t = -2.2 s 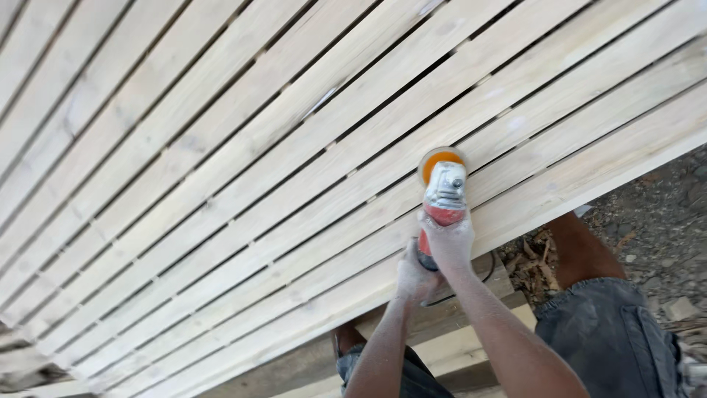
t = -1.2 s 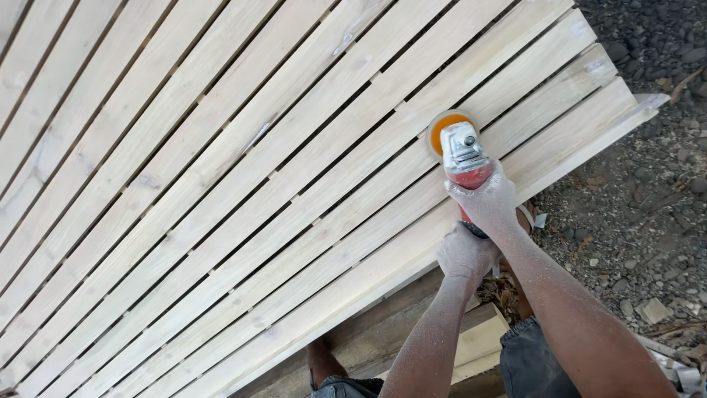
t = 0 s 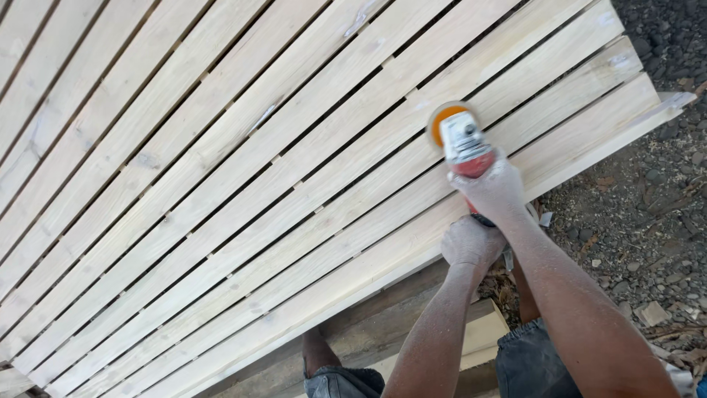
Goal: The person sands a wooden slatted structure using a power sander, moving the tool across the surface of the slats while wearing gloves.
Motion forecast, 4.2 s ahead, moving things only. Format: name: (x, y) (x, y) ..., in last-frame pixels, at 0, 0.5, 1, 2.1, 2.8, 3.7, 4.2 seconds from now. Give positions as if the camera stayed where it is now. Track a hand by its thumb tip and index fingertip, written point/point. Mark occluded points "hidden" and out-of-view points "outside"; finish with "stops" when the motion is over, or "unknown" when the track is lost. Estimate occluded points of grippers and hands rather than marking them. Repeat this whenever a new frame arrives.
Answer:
red angle grinder with orange sanding disc: (468, 154) (436, 178) (440, 147) (320, 270) (356, 248) (399, 246) (380, 265)
left hand: (515, 225)/(482, 238) (499, 233)/(482, 248) (501, 214)/(480, 234) (371, 317)/(363, 322) (390, 302)/(381, 310) (436, 312)/(422, 319) (432, 322)/(416, 325)
right hand: (450, 179)/(477, 159) (431, 205)/(453, 179) (431, 178)/(455, 154) (312, 292)/(331, 271) (337, 268)/(359, 252) (383, 268)/(408, 250) (371, 286)/(392, 267)

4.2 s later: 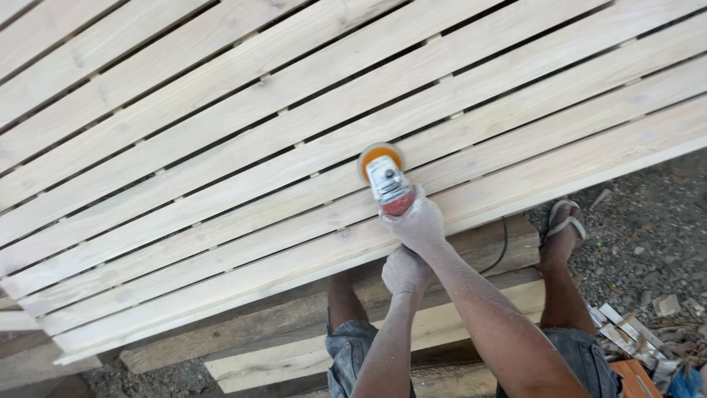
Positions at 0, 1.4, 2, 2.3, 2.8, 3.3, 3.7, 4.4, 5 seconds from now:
red angle grinder with orange sanding disc: (393, 192) (333, 218) (341, 192) (426, 126) (408, 191) (265, 199) (221, 222) (247, 215) (280, 207)
left hand: (441, 251)/(420, 256) (375, 268)/(361, 271) (380, 247)/(366, 253) (441, 202)/(413, 209) (423, 271)/(388, 248) (287, 254)/(274, 250) (259, 259)/(255, 255) (277, 260)/(269, 257) (309, 251)/(300, 248)
right hand: (385, 211)/(408, 193) (317, 237)/(338, 221) (324, 211)/(348, 194) (402, 142)/(429, 127) (383, 205)/(410, 187) (248, 217)/(272, 202) (209, 243)/(232, 225) (232, 235)/(256, 218) (264, 225)/(289, 209)

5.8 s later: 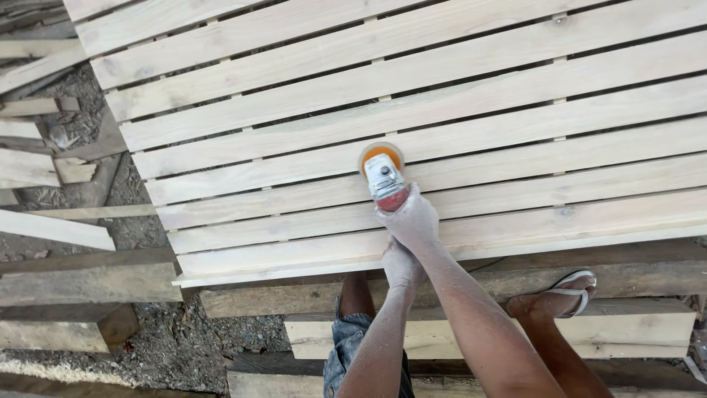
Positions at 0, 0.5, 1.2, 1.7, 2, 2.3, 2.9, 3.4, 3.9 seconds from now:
red angle grinder with orange sanding disc: (389, 188) (503, 166) (404, 200) (409, 190) (480, 180) (399, 199) (529, 155) (515, 150) (405, 193)
left hand: (434, 239)/(407, 233) (528, 226)/(489, 222) (428, 249)/(407, 246) (446, 243)/(421, 240) (503, 249)/(461, 235) (438, 251)/(416, 245) (537, 232)/(489, 210) (517, 222)/(476, 204) (437, 259)/(405, 250)
right hand: (378, 210)/(404, 193) (483, 184)/(507, 172) (388, 218)/(414, 206) (396, 213)/(421, 199) (455, 193)/(481, 182) (390, 220)/(417, 202) (505, 168)/(525, 157) (494, 160)/(512, 150) (388, 213)/(414, 197)

